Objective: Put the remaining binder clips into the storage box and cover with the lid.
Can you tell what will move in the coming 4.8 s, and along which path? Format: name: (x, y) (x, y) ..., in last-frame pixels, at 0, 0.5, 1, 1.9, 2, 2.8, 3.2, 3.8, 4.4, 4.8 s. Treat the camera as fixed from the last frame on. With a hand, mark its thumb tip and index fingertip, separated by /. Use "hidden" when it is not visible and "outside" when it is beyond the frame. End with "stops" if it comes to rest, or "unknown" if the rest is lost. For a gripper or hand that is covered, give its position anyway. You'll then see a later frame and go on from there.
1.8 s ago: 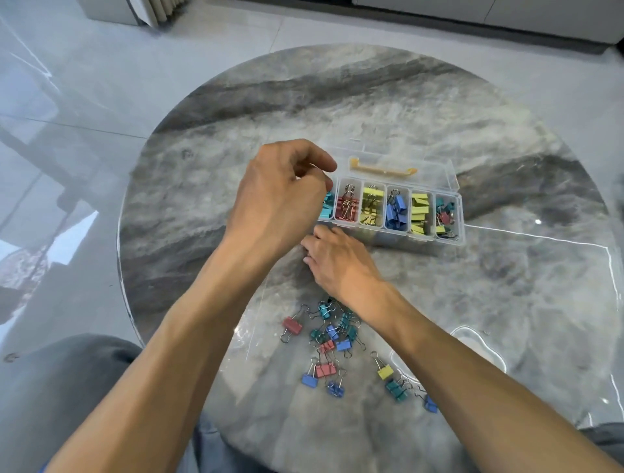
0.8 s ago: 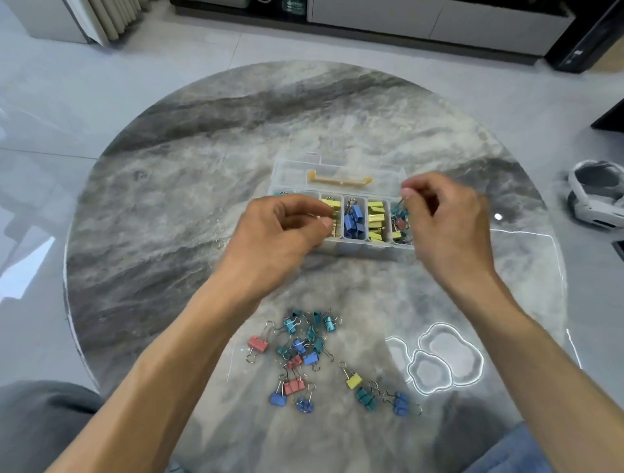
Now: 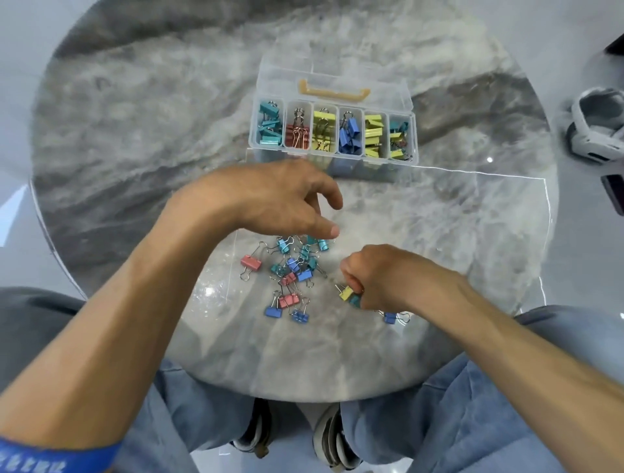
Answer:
large teal binder clip: (355, 299) (345, 141) (329, 144) (358, 132) (355, 128) (271, 84) (266, 106) hidden hidden hidden
left hand: (344, 231)/(347, 207) (339, 132)/(350, 134) (331, 127)/(327, 117) (328, 142)/(330, 124) (310, 148)/(316, 124) (342, 150)/(339, 132) (341, 140)/(340, 132) (315, 120)/(321, 104) (267, 99)/(279, 70) (284, 119)/(295, 99)
right hand: (364, 298)/(358, 290) (358, 153)/(355, 150) (343, 144)/(331, 163) (354, 145)/(346, 138) (347, 142)/(344, 131) (274, 86)/(269, 80) (263, 96)/(272, 98) (269, 114)/(273, 117) (300, 232)/(294, 216) (299, 197)/(307, 199)

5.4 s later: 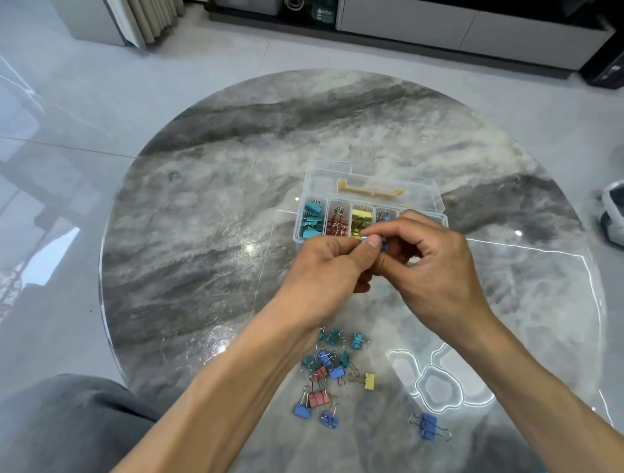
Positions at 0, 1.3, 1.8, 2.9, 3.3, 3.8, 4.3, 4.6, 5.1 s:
teal binder clip: (358, 340) (358, 340) (354, 311) (368, 229) (431, 227) hidden hidden hidden hidden
teal binder clip: (344, 359) (344, 359) (344, 359) (344, 359) (344, 359) (344, 347) (359, 294) (372, 248) (374, 250)
left hand: (378, 240)/(390, 262) (343, 221)/(353, 217) (338, 221)/(350, 218) (362, 243)/(366, 239) (341, 225)/(355, 218) (345, 226)/(357, 221) (373, 268)/(371, 257) (369, 235)/(374, 240) (363, 244)/(364, 230)
right hand: (360, 250)/(361, 236) (428, 238)/(431, 236) (352, 319)/(350, 317) (393, 235)/(392, 228) (434, 224)/(433, 232) (348, 354)/(334, 329) (361, 289)/(360, 287) (377, 253)/(384, 239) (386, 249)/(391, 239)

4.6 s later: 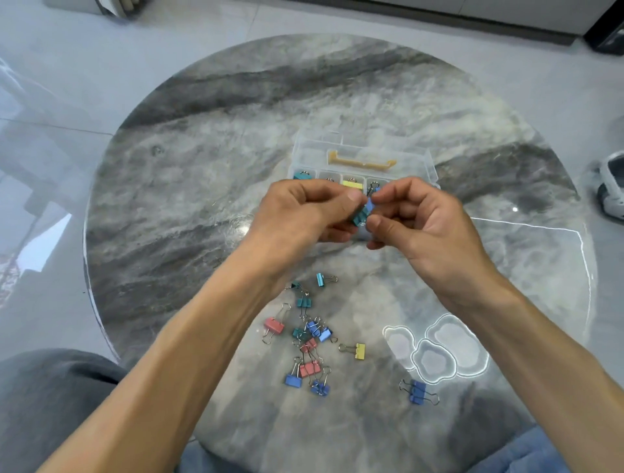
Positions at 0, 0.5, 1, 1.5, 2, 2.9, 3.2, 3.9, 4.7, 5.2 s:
clear plastic storage box: (364, 183) (364, 183) (364, 183) (364, 183) (357, 189) (357, 203) (361, 191) stops
teal binder clip: (360, 216) (364, 217) (429, 200) hidden hidden hidden hidden hidden hidden hidden
teal binder clip: (321, 280) (321, 280) (321, 280) (321, 280) (321, 280) (319, 282) (334, 287) (364, 221) (418, 207) hidden
left hand: (357, 202)/(361, 208) (351, 212)/(352, 197) (328, 188)/(336, 179) (329, 190)/(339, 182) (291, 212)/(304, 199) (297, 200)/(282, 183) (280, 193)/(283, 165) (363, 213)/(372, 217) (330, 199)/(343, 194) (329, 200)/(343, 192)
right hand: (365, 222)/(372, 206) (375, 218)/(380, 207) (436, 197)/(433, 195) (439, 199)/(439, 219) (433, 199)/(434, 226) (320, 284)/(306, 262) (324, 278)/(333, 282) (366, 216)/(367, 227) (420, 201)/(420, 207) (414, 203)/(417, 198)

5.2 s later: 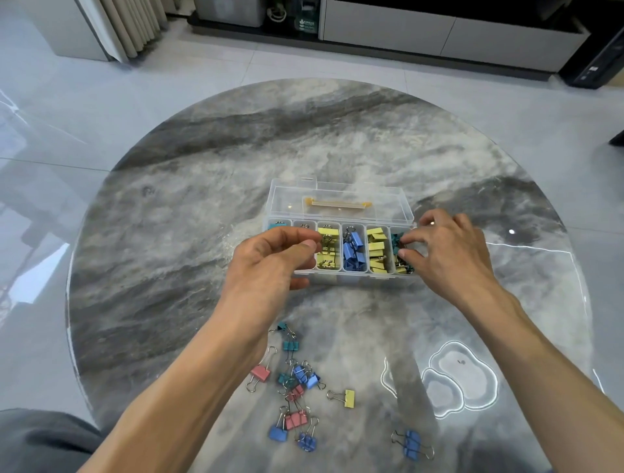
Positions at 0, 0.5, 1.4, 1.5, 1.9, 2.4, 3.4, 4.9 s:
dark teal binder clip: (282, 326) (282, 326) (313, 290) (316, 287) (331, 269) (357, 255) (400, 212) hidden
left hand: (308, 246)/(321, 239) (307, 248)/(320, 239) (278, 226)/(291, 218) (281, 226)/(294, 218) (330, 261)/(339, 259) (354, 265)/(352, 250) (334, 254)/(339, 246) (300, 247)/(306, 234)
right hand: (398, 242)/(401, 236) (403, 253)/(407, 244) (316, 355)/(288, 332) (316, 346)/(301, 333) (326, 266)/(328, 267) (355, 242)/(357, 245) (397, 215)/(392, 210) (296, 340)/(300, 340)

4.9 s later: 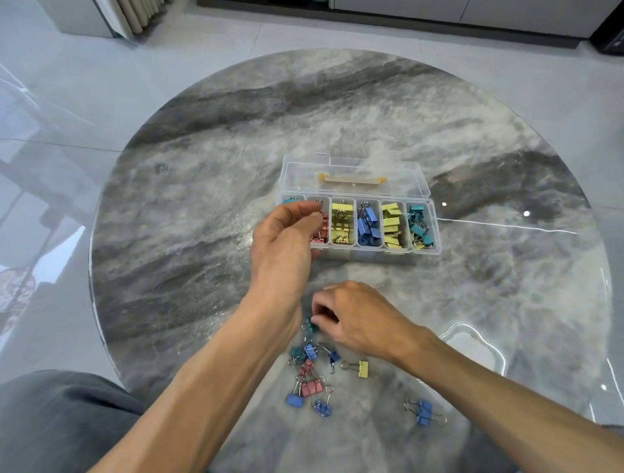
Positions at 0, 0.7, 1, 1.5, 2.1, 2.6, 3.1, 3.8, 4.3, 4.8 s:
teal binder clip: (311, 325) (353, 216) (356, 223) (354, 206) (350, 217) (398, 209) (432, 203) (421, 214) (416, 214) (422, 214)
left hand: (317, 218)/(323, 206) (345, 211)/(363, 216) (354, 213)/(357, 219) (344, 201)/(354, 215) (357, 223)/(342, 213) (363, 221)/(346, 203) (350, 235)/(358, 208) (351, 236)/(361, 214) (351, 226)/(358, 213) (350, 224)/(356, 213)
right hand: (311, 312)/(315, 313) (358, 218)/(383, 213) (353, 218)/(381, 221) (356, 218)/(396, 216) (356, 219)/(360, 210) (354, 233)/(342, 216) (429, 199)/(436, 202) (429, 216)/(437, 224) (420, 209)/(441, 222) (432, 209)/(430, 215)

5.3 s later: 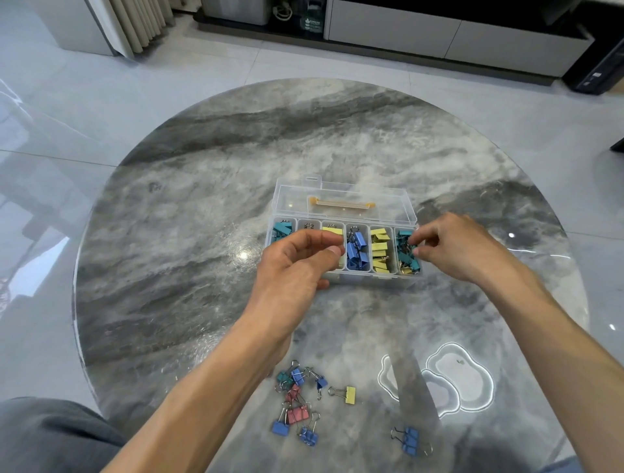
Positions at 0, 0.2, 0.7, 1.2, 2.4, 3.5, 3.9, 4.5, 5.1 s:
blue binder clip: (322, 382) (322, 382) (322, 382) (322, 382) (352, 272) (378, 239) (357, 253) (355, 258) (355, 258)
left hand: (336, 251)/(345, 241) (336, 250)/(345, 240) (337, 249)/(343, 238) (316, 291)/(328, 296) (352, 269)/(348, 248) (323, 251)/(328, 242) stops
right hand: (410, 244)/(406, 245) (412, 235)/(405, 237) (414, 236)/(409, 239) (308, 404)/(313, 370) (350, 247)/(345, 258) (372, 233)/(372, 243) (352, 252)/(362, 260) (448, 222)/(439, 224) (276, 386)/(285, 350)

